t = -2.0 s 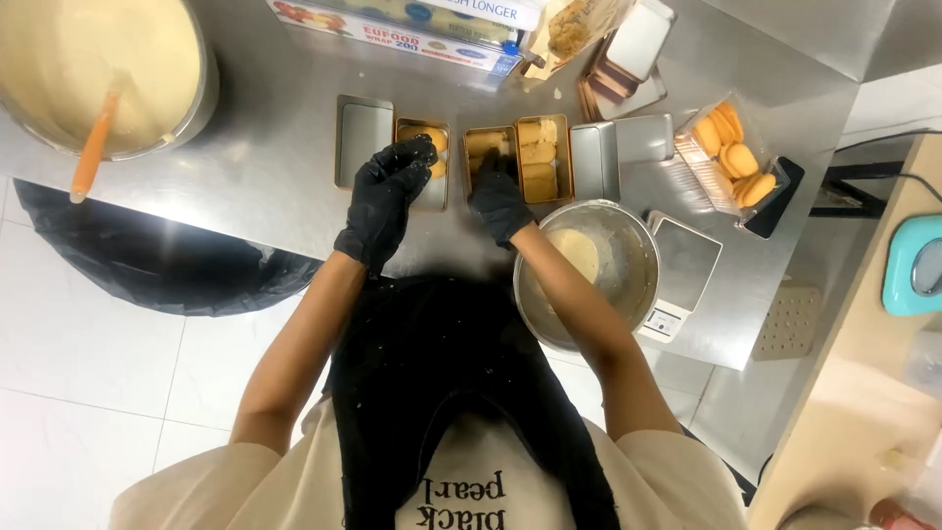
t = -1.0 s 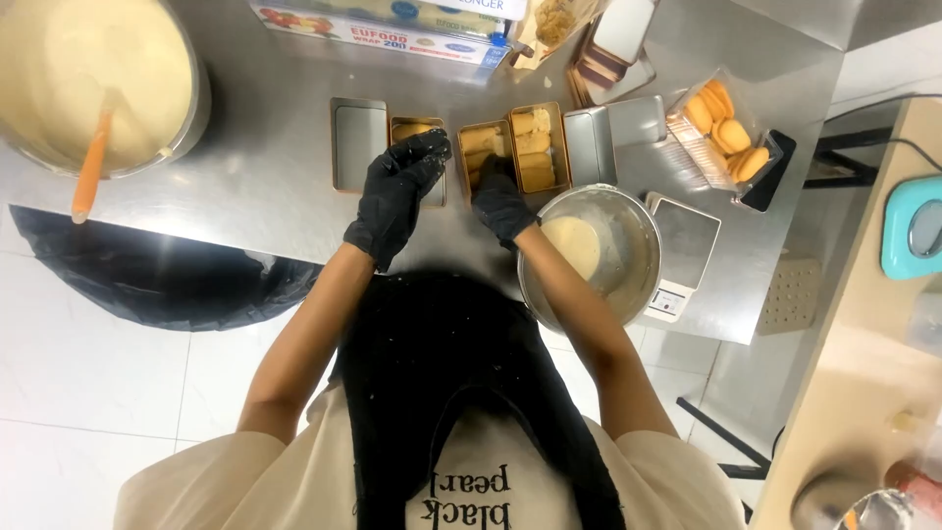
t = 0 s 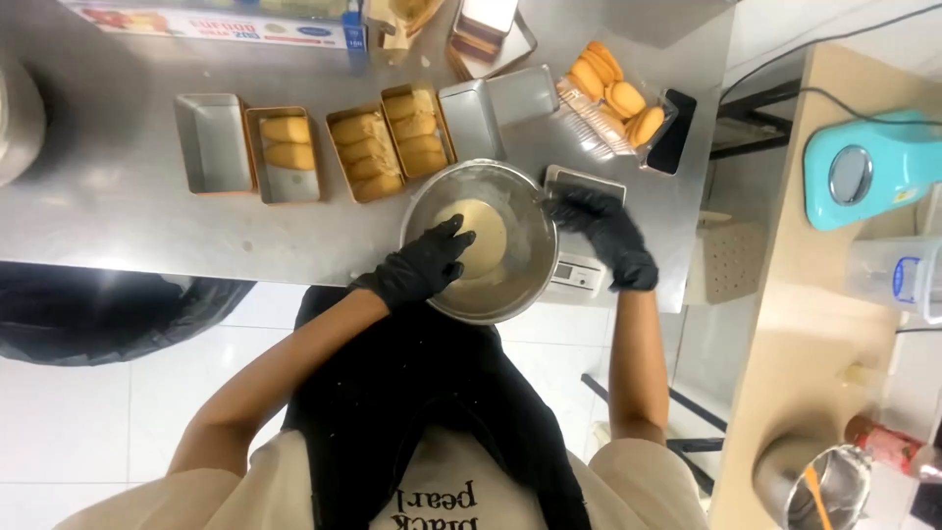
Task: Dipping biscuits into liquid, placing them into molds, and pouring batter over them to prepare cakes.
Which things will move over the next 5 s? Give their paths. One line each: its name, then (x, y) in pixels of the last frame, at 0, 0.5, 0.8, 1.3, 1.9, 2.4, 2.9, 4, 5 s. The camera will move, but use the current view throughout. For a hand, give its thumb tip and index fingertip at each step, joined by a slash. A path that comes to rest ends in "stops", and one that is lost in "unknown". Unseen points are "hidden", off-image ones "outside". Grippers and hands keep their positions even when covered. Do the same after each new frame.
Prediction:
steel mixing bowl: (480, 241) (482, 245) (484, 248) (478, 248) (454, 253) stops
ladyfinger biscuit: hidden hidden hidden hidden (472, 228) hidden hidden hidden (456, 210)
left hand: (460, 269)/(470, 232) (466, 271)/(464, 242) (473, 265)/(470, 235) (467, 263)/(467, 233) (471, 241)/(475, 219) (449, 235)/(459, 216) (435, 218)/(431, 222) (463, 219)/(460, 217) (472, 236)/(470, 216)
right hand: (561, 209)/(552, 193) (615, 107)/(632, 101) (609, 114)/(634, 101) (639, 108)/(649, 95) (484, 224)/(477, 207) (499, 242)/(499, 230) (477, 244)/(478, 222) (480, 256)/(479, 239) (497, 236)/(493, 217)

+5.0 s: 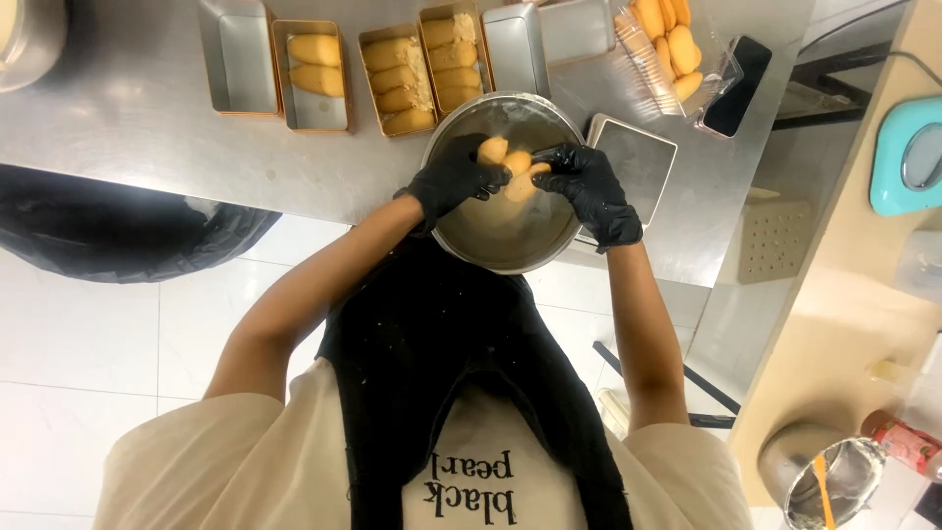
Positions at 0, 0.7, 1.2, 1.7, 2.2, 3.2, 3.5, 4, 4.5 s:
ladyfinger biscuit: (525, 183) (534, 168) (537, 156) (511, 42) (510, 35) (498, 26) stops
ladyfinger biscuit: (515, 163) (512, 175) hidden hidden hidden hidden (501, 181) stops
ladyfinger biscuit: (493, 152) (489, 160) hidden hidden hidden (478, 178) (478, 158) (447, 173) (461, 198)
left hand: (508, 181)/(507, 159) (502, 179)/(495, 149) (495, 177)/(494, 173) (502, 193)/(490, 176) (514, 219)/(499, 200) (466, 188)/(474, 172) (493, 192)/(492, 169) (476, 194)/(463, 178) (452, 197)/(460, 183)
right hand: (535, 183)/(532, 163) (552, 173)/(546, 155) (553, 160)/(558, 134) (519, 44)/(526, 24) (522, 54)/(513, 47) (546, 99)/(544, 79) (557, 122)/(552, 97) (505, 185)/(503, 159) (513, 189)/(513, 167)

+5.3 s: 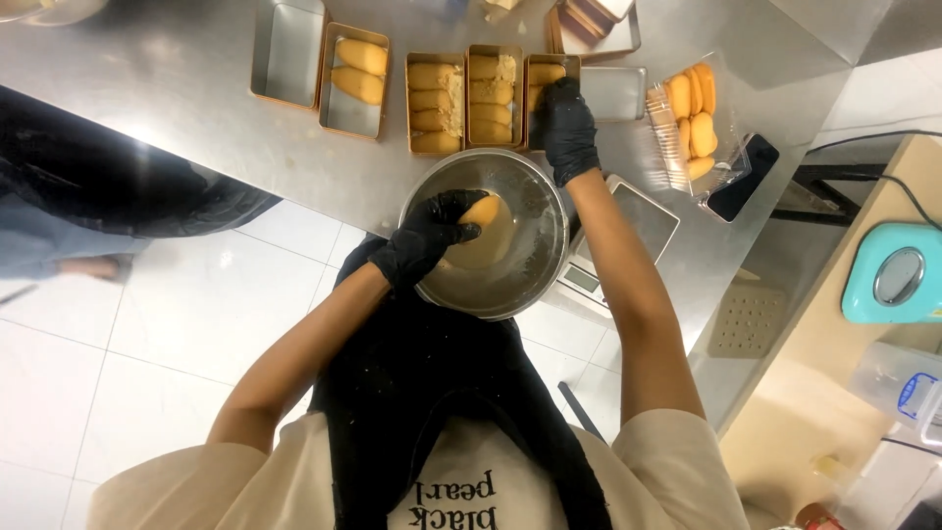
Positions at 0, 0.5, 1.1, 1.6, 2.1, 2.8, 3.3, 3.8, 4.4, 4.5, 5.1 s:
ladyfinger biscuit: (481, 213) (499, 203) (548, 126) (540, 129) (540, 123) (550, 129) stops
ladyfinger biscuit: hidden hidden hidden hidden hidden hidden hidden hidden (540, 213) (504, 230) hidden
left hand: (477, 232)/(485, 199) (488, 228)/(491, 174) (490, 237)/(492, 207) (484, 241)/(489, 212) (488, 237)/(491, 212) (485, 236)/(486, 211) (485, 237)/(483, 214) (486, 238)/(482, 216) (489, 217)/(488, 194) (487, 215)/(488, 192) (466, 207)/(468, 177)
right hand: (542, 113)/(545, 92) (548, 125)/(545, 107) (559, 122)/(560, 103) (556, 124)/(543, 110) (551, 126)/(550, 123) (679, 126)/(689, 113) (680, 122)/(689, 108) (679, 77)/(677, 70) (550, 202)/(548, 191) (503, 225)/(503, 211) (484, 216)/(480, 205)

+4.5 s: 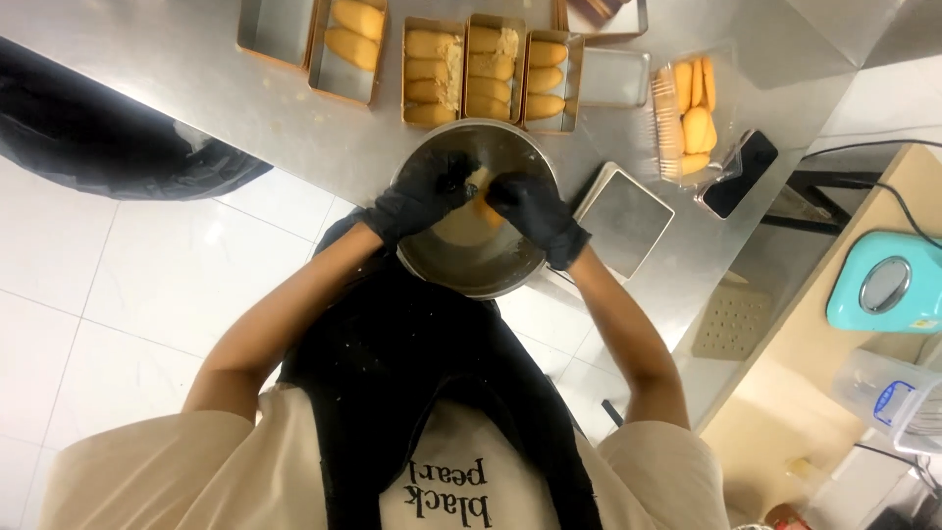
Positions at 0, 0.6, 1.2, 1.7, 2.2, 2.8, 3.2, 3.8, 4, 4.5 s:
ladyfinger biscuit: (490, 211) hidden hidden hidden (497, 196) (522, 175) (483, 184) (510, 189) (508, 194) (547, 110)
left hand: (473, 194)/(475, 170) (450, 181)/(454, 150) (441, 183)/(446, 146) (446, 183)/(450, 150) (445, 182)/(448, 156) (445, 184)/(450, 158) (470, 207)/(476, 171) (470, 221)/(487, 206) (470, 222)/(489, 205) (474, 207)/(481, 164)
right hand: (489, 205)/(490, 191) (471, 196)/(468, 186) (452, 210)/(458, 190) (453, 210)/(457, 199) (492, 205)/(490, 185) (541, 189)/(543, 162) (506, 199)/(505, 169) (507, 215)/(517, 162) (503, 223)/(510, 171) (553, 113)/(555, 90)

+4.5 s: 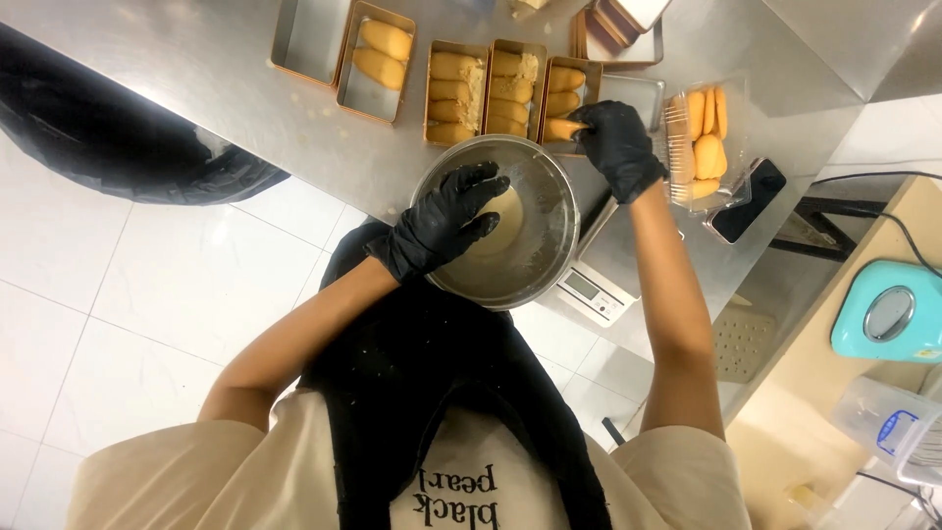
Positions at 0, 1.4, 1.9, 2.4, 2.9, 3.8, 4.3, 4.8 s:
ladyfinger biscuit: (565, 130) (562, 162) stops
ladyfinger biscuit: hidden hidden hidden (743, 111) (485, 202) (472, 211) (466, 216) (464, 209)
ladyfinger biscuit: hidden hidden hidden (746, 103) (485, 196) hidden hidden hidden
ladyfinger biscuit: hidden hidden hidden (746, 128) (471, 207) (443, 190) stops
left hand: (493, 221)/(503, 181) (482, 226)/(490, 191) (480, 238)/(487, 208) (458, 217)/(460, 192) (378, 146)/(382, 125) (292, 95)/(302, 74) (306, 89)/(317, 72) (365, 126)/(375, 109)
right hand: (570, 132)/(573, 111) (708, 137)/(724, 123) (690, 139)/(712, 129) (708, 112)/(733, 96) (487, 215)/(509, 170) (451, 216)/(459, 172) (489, 213)/(512, 192) (471, 233)/(485, 196)

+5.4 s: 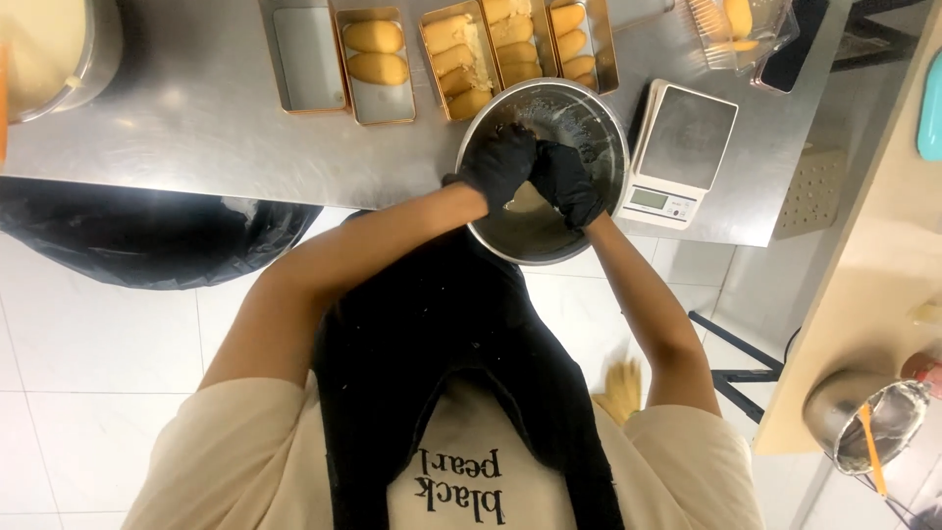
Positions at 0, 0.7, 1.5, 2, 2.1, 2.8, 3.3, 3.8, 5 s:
ladyfinger biscuit: (531, 169) (569, 165) (567, 158) (567, 145) (548, 118) (389, 94) (396, 93) (370, 95) (370, 95)
ladyfinger biscuit: hidden (545, 159) (543, 192) (537, 201) (534, 194) hidden hidden (557, 178) (409, 96)
left hand: (515, 162)/(523, 137) (544, 157)/(530, 149) (536, 189)/(541, 186) (531, 216)/(536, 199) (531, 215)/(535, 191) (554, 224)/(547, 215) (554, 225)/(559, 208) (552, 208)/(551, 172) (529, 172)/(526, 151)
right hand: (528, 167)/(530, 155) (582, 170)/(587, 150) (588, 177)/(589, 153) (584, 151)/(573, 126) (570, 129)/(574, 104) (407, 95)/(407, 96) (408, 105)/(419, 95) (523, 119)/(536, 114) (422, 92)/(414, 73)

